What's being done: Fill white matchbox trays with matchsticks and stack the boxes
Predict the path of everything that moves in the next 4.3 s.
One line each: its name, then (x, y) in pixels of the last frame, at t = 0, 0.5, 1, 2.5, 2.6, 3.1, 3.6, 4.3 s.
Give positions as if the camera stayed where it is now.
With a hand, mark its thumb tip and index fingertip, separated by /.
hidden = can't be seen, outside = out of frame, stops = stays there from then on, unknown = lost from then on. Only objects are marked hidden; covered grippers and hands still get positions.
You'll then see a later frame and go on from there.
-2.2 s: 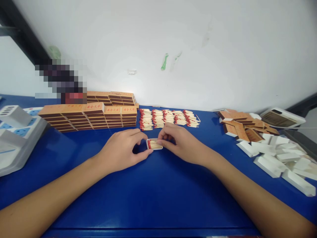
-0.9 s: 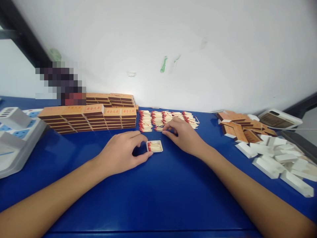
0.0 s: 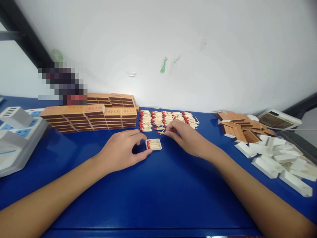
small bunch of red-tipped matchsticks: (162, 133) (155, 143) hidden hidden hidden hidden hidden hidden
red-tipped matchstick: hidden hidden hidden hidden hidden (161, 131) (159, 131) (155, 143)
right hand: (166, 132)/(168, 135) (161, 143)/(160, 146) (158, 142)/(159, 146) (157, 138)/(159, 141) (160, 132)/(161, 134) (164, 130)/(166, 133) (163, 131)/(165, 133) (161, 142)/(161, 145)

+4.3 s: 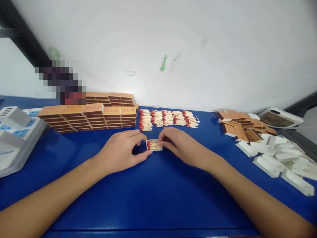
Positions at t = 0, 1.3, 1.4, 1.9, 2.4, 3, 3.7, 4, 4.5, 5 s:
red-tipped matchstick: hidden (158, 134) (155, 142) hidden hidden hidden hidden hidden hidden hidden
red-tipped matchstick: hidden hidden hidden (159, 128) (161, 129) (162, 128) (160, 128) (161, 128) (160, 129) (157, 139)
right hand: (161, 141)/(162, 144) (163, 134)/(164, 138) (160, 141)/(161, 144) (164, 128)/(166, 130) (164, 131)/(166, 134) (163, 129)/(165, 130) (162, 134)/(163, 136) (162, 131)/(164, 133) (163, 130)/(159, 131) (158, 136)/(159, 141)

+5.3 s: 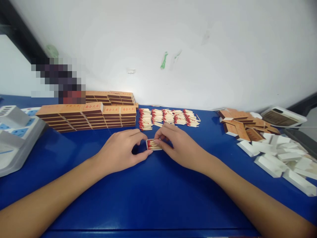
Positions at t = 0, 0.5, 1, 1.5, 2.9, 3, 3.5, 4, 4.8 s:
red-tipped matchstick: hidden hidden hidden hidden (162, 134) (163, 134) (158, 144) hidden hidden
right hand: (156, 141)/(157, 144) (160, 141)/(160, 143) (163, 129)/(165, 131) (164, 137)/(166, 140) (164, 135)/(164, 137) (165, 134)/(167, 137) (158, 142)/(158, 144) (160, 143)/(162, 144) (160, 144)/(157, 145)

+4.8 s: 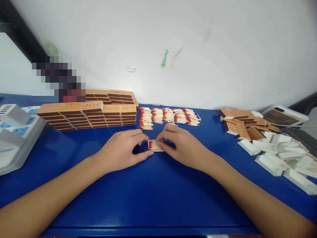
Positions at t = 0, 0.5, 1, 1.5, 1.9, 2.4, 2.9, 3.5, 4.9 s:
right hand: (160, 142)/(157, 143) (157, 146)/(154, 147) (158, 149)/(149, 154) (159, 145)/(156, 146) (159, 144)/(161, 146) (159, 141)/(160, 142) (159, 144)/(159, 145) (160, 144)/(158, 146) (160, 148)/(153, 150)

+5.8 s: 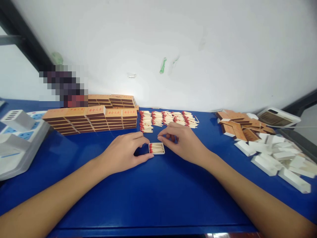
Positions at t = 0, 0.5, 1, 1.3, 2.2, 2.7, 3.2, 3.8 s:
white matchbox tray: (157, 149) (156, 146) (156, 146) (156, 146) (156, 146) (170, 134) (169, 138) (168, 135)
orange matchbox sleeve: (134, 107) (135, 101) (140, 90) (169, 126) (152, 136) (151, 134) (154, 139) (154, 137)
left hand: (152, 155)/(150, 146) (152, 152)/(150, 144) (152, 152)/(149, 144) (152, 147)/(148, 127) (148, 143)/(145, 132) (147, 142)/(144, 132) (149, 146)/(148, 134) (149, 144)/(147, 134)
right hand: (161, 137)/(159, 139) (131, 97)/(135, 100) (145, 93)/(149, 98) (171, 124)/(179, 132) (162, 159)/(160, 142) (176, 140)/(170, 132) (176, 143)/(168, 134) (173, 140)/(167, 131)

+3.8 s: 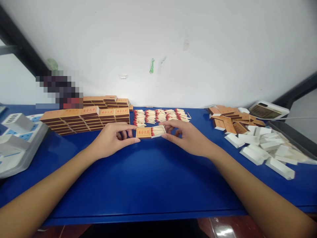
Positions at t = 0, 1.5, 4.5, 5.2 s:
orange matchbox sleeve: (144, 133) (144, 129) (91, 109) (93, 109)
left hand: (140, 140)/(139, 131) (140, 139)/(138, 130) (101, 119)/(102, 103) (103, 118)/(103, 105)
right hand: (162, 135)/(157, 127) (154, 139)/(153, 121) (156, 141)/(151, 134) (156, 142)/(151, 136)

